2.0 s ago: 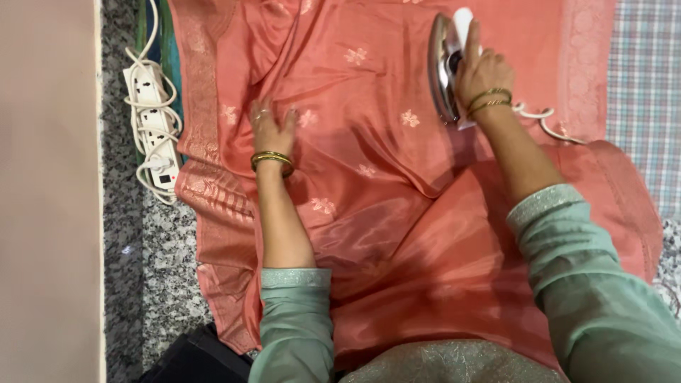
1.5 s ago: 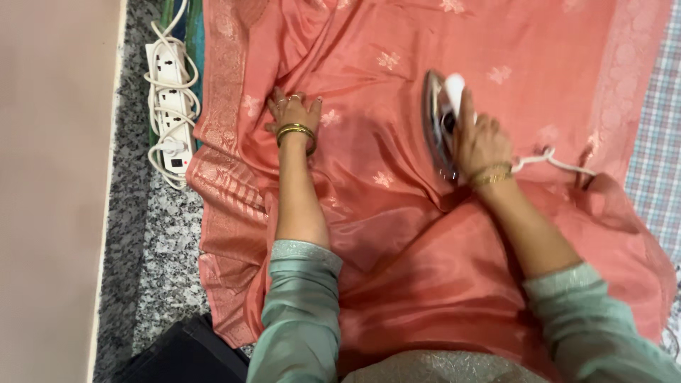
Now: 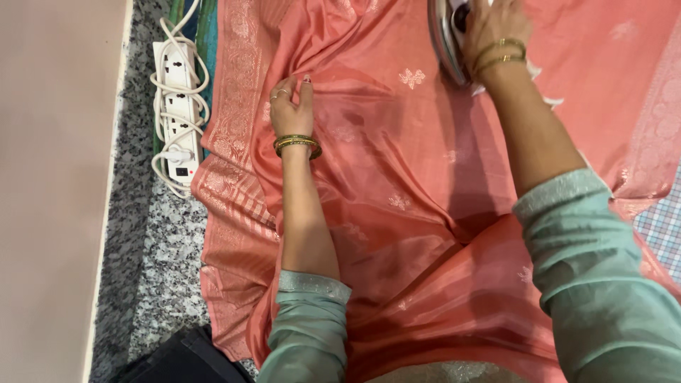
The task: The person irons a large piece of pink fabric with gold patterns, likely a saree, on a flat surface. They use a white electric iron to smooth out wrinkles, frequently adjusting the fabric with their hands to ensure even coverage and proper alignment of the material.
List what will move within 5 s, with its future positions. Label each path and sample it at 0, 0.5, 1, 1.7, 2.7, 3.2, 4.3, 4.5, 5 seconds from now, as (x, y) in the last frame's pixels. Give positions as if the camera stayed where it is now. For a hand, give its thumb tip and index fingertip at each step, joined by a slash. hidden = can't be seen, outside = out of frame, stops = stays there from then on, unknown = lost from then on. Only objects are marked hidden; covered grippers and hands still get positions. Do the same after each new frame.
white electric iron: (455, 30) (391, 100) (349, 100) (529, 147) (368, 153) (336, 157) (297, 126) (320, 146) (385, 141)
pink saree with gold patterns: (426, 181) (420, 185) (418, 188) (423, 187) (414, 185) (401, 177) (416, 165) (412, 163) (415, 146)
left hand: (306, 80)/(294, 76) (304, 78)/(290, 74) (309, 95)/(284, 86) (313, 171)/(296, 168) (304, 158)/(285, 160) (262, 132)/(244, 133) (238, 132)/(228, 128) (250, 93)/(242, 89) (285, 30)/(279, 17)
right hand: (473, 21)/(480, 6) (410, 104)/(398, 63) (371, 96)/(348, 62) (547, 146)/(552, 109) (385, 148)/(370, 119) (353, 154)/(335, 124) (310, 123)/(287, 94) (339, 149)/(313, 119) (400, 151)/(380, 116)

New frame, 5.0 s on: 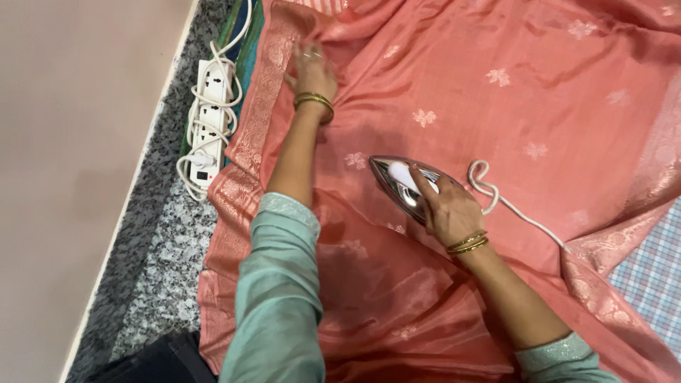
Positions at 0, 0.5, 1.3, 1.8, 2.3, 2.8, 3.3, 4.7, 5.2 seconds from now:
white electric iron: (412, 188) (394, 110) (349, 83) (356, 161) (448, 215) (542, 121) (517, 159) (487, 197) (485, 194)
pink saree with gold patterns: (436, 197) (424, 178) (423, 181) (436, 137) stops
left hand: (335, 68)/(331, 56) (292, 27)/(282, 5) (309, 14)/(298, 1) (264, 79)/(238, 47) (423, 133)/(412, 112) (449, 175)/(437, 138) (448, 167)/(436, 135) (417, 174)/(411, 147) (429, 185)/(421, 146)
right hand: (424, 200)/(412, 165) (415, 115)/(404, 75) (365, 80)/(351, 39) (360, 175)/(348, 136) (456, 226)/(448, 194) (561, 121)/(574, 84) (535, 167)/(549, 135) (503, 209)/(507, 176) (494, 202)/(505, 171)

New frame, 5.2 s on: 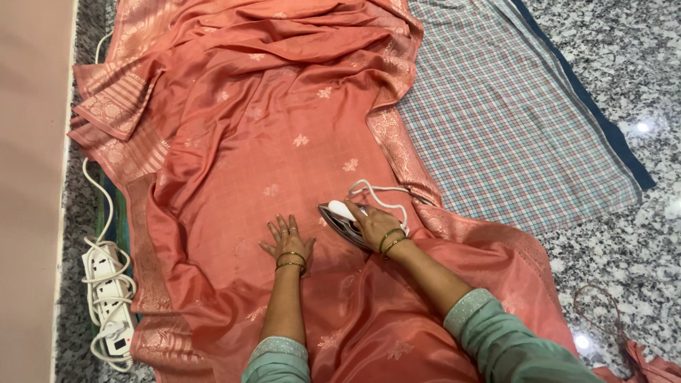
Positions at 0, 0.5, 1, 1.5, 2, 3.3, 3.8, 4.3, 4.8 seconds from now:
white electric iron: (346, 222) (367, 183) (434, 164) (387, 199) (364, 195) (344, 138) (428, 107) (427, 108) (441, 133)
left hand: (314, 239)/(290, 215) (314, 238)/(292, 215) (313, 237)/(291, 215) (310, 232)/(290, 214) (309, 225)/(287, 208) (314, 228)/(293, 206) stops
right hand: (356, 224)/(348, 199) (375, 178)/(375, 154) (442, 151)/(452, 130) (396, 192)/(386, 172) (374, 190)/(366, 167) (351, 126)/(349, 103) (439, 89)/(449, 65) (437, 92)/(449, 70) (451, 122)/(460, 101)

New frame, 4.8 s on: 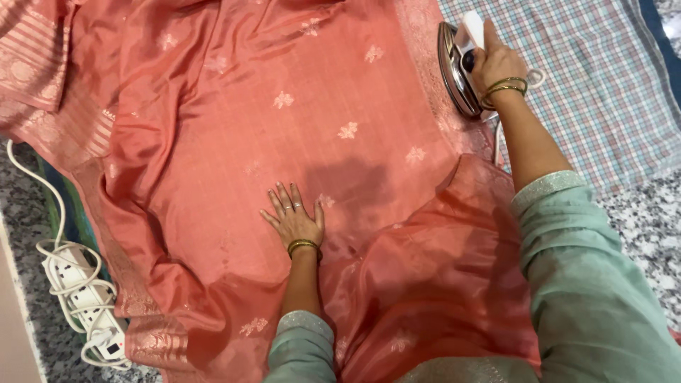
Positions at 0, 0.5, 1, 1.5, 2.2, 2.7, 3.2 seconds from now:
white electric iron: (463, 68) (443, 167) (416, 100) (382, 58) (341, 191) (408, 174) (567, 161)
pink saree with gold patterns: (282, 186) (282, 186) (282, 186) (282, 186) (282, 186) (337, 240) (345, 258)
left hand: (318, 203)/(290, 183) (317, 200)/(288, 181) (319, 202)/(292, 180) (322, 205)/(295, 183) (284, 186)/(265, 172) (318, 245)/(293, 225) (267, 268)/(231, 256)
right hand: (478, 53)/(489, 21) (460, 171)/(442, 149) (425, 87)/(416, 61) (388, 40)/(400, 30) (347, 187)/(330, 164) (418, 168)/(421, 147) (581, 147)/(608, 116)

